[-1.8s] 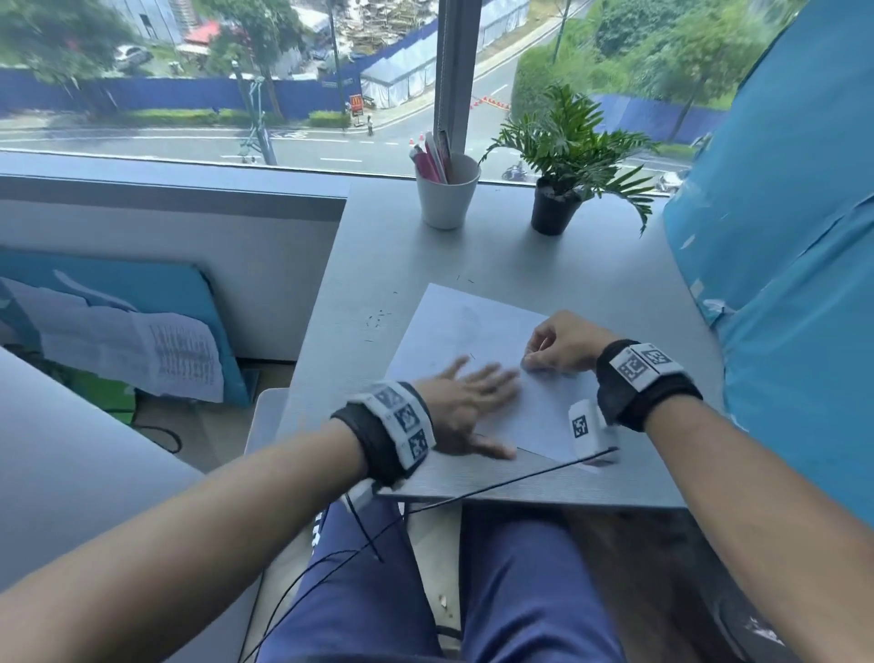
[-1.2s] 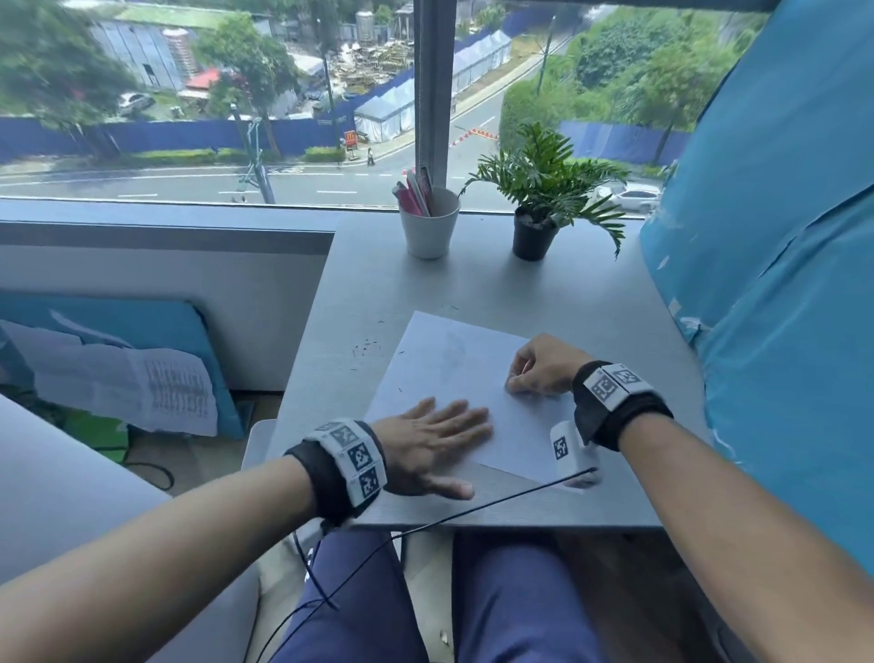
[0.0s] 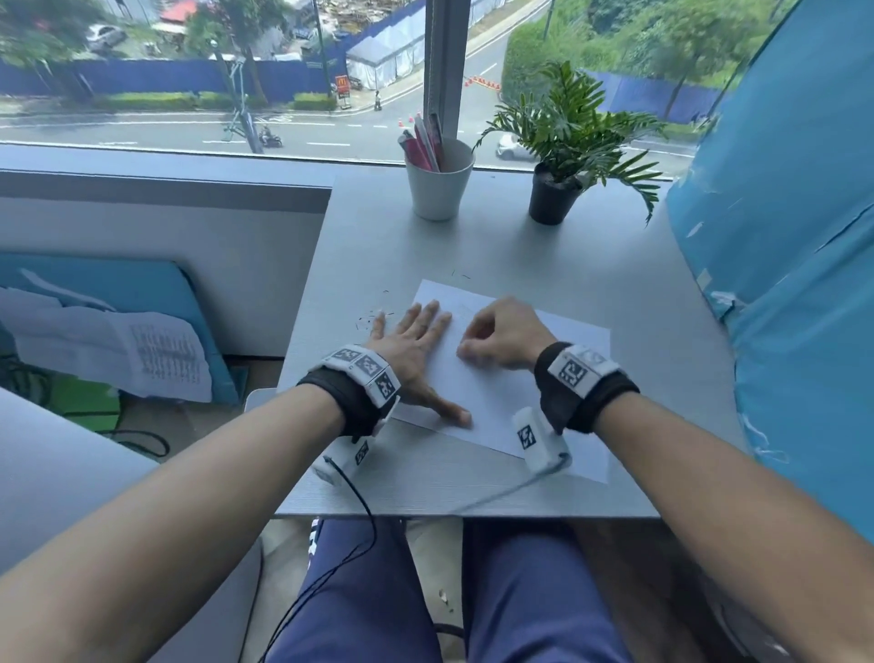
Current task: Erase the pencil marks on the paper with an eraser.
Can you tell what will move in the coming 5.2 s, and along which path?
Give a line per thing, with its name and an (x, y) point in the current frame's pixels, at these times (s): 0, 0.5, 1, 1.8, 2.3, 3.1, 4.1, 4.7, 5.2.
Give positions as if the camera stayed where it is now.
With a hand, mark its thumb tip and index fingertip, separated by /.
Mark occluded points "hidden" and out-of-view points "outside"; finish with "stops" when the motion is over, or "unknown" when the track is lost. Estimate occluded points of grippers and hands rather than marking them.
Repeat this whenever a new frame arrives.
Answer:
left hand: (468, 419)/(446, 312) (470, 420)/(446, 310) (471, 420)/(447, 311) (471, 420)/(447, 310) (471, 420)/(447, 309) (471, 422)/(441, 306) (468, 404)/(437, 305) (467, 433)/(480, 369) (500, 421)/(525, 366)
right hand: (466, 349)/(467, 348) (461, 359)/(462, 361) (476, 326)/(478, 329) (466, 338)/(471, 338) (452, 360)/(457, 361) (456, 327)/(460, 328) (530, 344)/(535, 344) (532, 338)/(533, 338) (533, 340)/(533, 337)

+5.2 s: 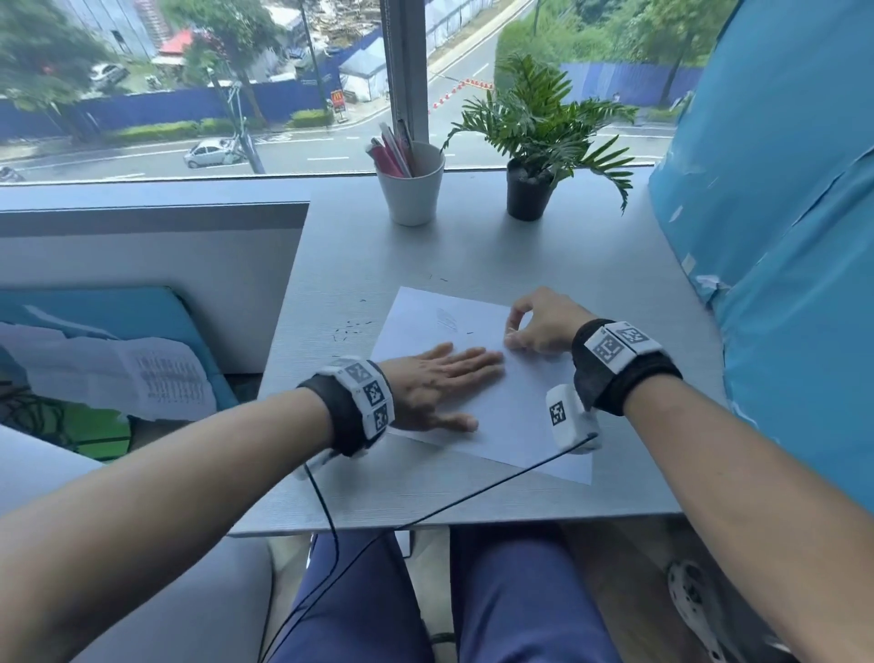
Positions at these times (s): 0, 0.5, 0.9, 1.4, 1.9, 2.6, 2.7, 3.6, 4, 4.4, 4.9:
white sheet of paper: (485, 379) (485, 379) (485, 379) (485, 379) (485, 379) (485, 379) (485, 379) (487, 363) (499, 356) (465, 339) (461, 331)
small gray-white eraser: hidden hidden hidden hidden hidden hidden hidden (501, 333) (500, 336) (501, 345) (444, 338)
left hand: (478, 423)/(503, 366) (451, 395)/(440, 307) (452, 398)/(430, 298) (453, 399)/(439, 301) (452, 399)/(443, 299) (454, 399)/(439, 300) (454, 399)/(439, 299) (487, 486)/(518, 417) (428, 429)/(420, 355) (429, 404)/(425, 372) (442, 416)/(438, 320)
right hand: (510, 339)/(511, 335) (511, 333)/(504, 339) (452, 319)/(451, 318) (457, 318)/(460, 321) (442, 340)/(452, 346) (451, 313)/(456, 315) (435, 344)/(444, 349) (507, 338)/(502, 341) (505, 340)/(503, 341) (503, 349)/(501, 348) (442, 339)/(448, 341)

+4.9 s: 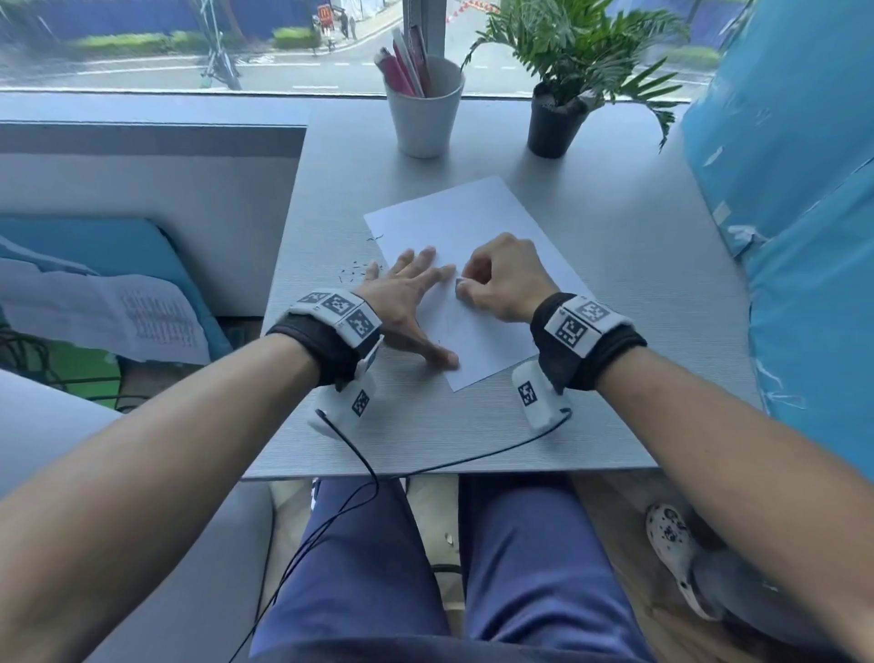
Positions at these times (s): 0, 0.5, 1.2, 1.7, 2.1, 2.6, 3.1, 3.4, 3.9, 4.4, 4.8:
small gray-white eraser: (460, 283) hidden hidden hidden hidden hidden hidden hidden (479, 290) (481, 290) hidden
left hand: (457, 366)/(453, 264) (457, 373)/(453, 262) (457, 374)/(451, 261) (459, 372)/(449, 260) (456, 373)/(453, 260) (452, 379)/(464, 258) stops
right hand: (459, 284)/(464, 287) (456, 295)/(458, 298) (448, 316)/(452, 318) (451, 318)/(457, 315) (466, 296)/(472, 293) (465, 298)/(469, 294) (461, 306)/(467, 304) (468, 297)/(474, 294) (472, 301)/(478, 297) (475, 299)/(480, 296) (523, 272)/(534, 272)

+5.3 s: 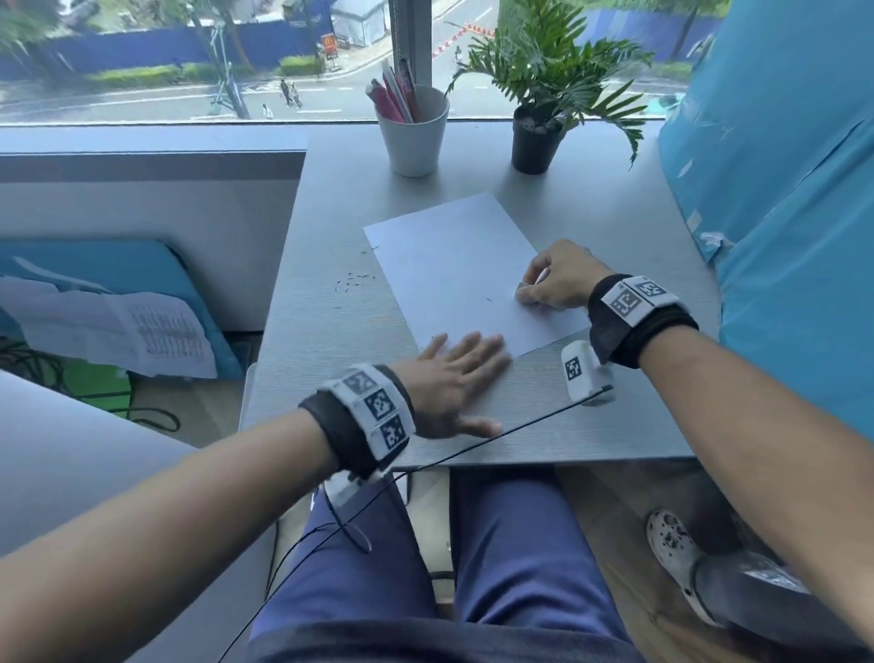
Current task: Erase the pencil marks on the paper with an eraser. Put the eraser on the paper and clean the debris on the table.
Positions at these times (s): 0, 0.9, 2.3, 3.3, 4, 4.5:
white sheet of paper: (467, 282) (467, 282) (467, 282) (470, 280) (510, 140) (725, 107)
left hand: (501, 425)/(506, 349) (460, 324)/(409, 266) (413, 247)/(379, 206) (431, 272)/(376, 205) (373, 204)/(315, 103) (563, 446)/(594, 393)
right hand: (518, 296)/(524, 292) (525, 292)/(530, 291) (519, 292)/(529, 292) (519, 292)/(525, 294) (585, 105)/(597, 108) (797, 71)/(786, 79)

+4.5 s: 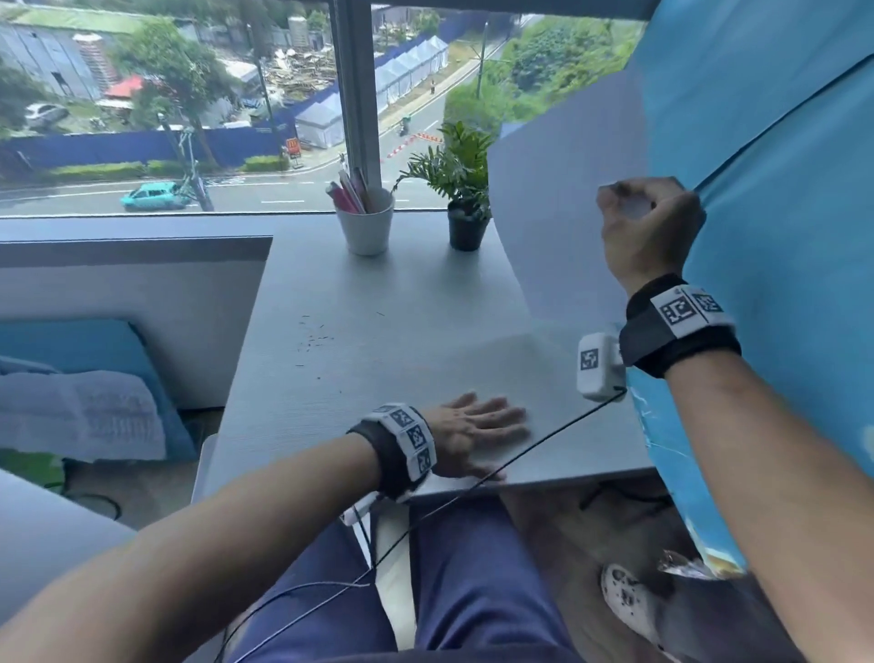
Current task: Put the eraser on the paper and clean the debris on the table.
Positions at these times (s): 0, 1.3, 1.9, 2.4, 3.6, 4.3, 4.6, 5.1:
white sheet of paper: (574, 205) (522, 365) stops
left hand: (503, 472)/(527, 425) (452, 404)/(453, 358) (446, 462)/(463, 405) (388, 378)/(375, 326) (343, 385)/(349, 335) (367, 476)/(404, 412) (345, 422)/(361, 371) (375, 430)/(389, 375)
right hand: (613, 184)/(612, 188) (532, 401)/(553, 369) (538, 421)/(547, 406) (551, 415)/(553, 399) (545, 413)/(551, 396) (563, 406)/(564, 399) (546, 423)/(563, 459) (546, 421)/(561, 457)

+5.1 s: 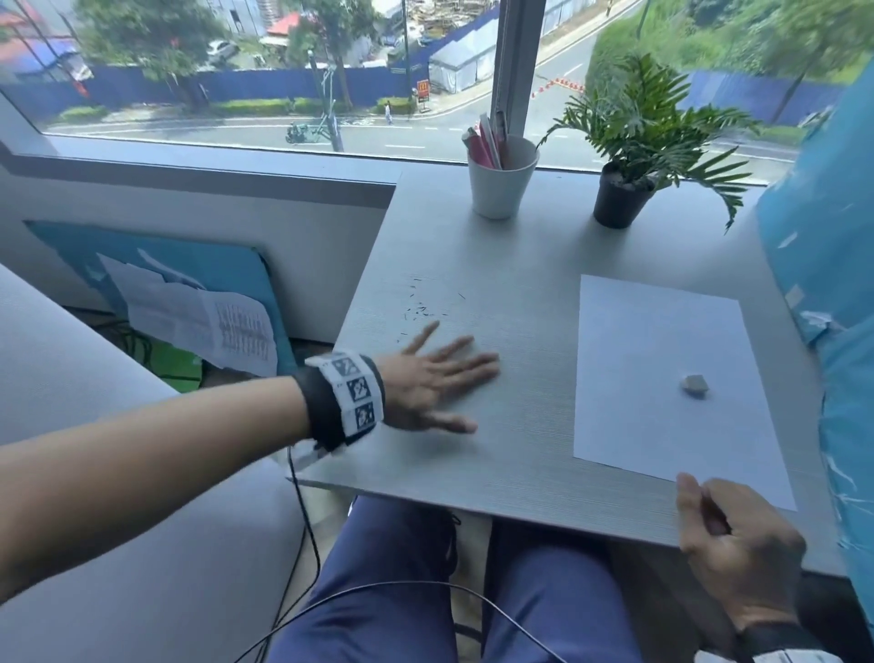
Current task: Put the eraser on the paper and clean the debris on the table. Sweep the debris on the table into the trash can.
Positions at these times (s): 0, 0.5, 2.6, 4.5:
left hand: (474, 427)/(499, 366) (454, 356)/(468, 301) unknown

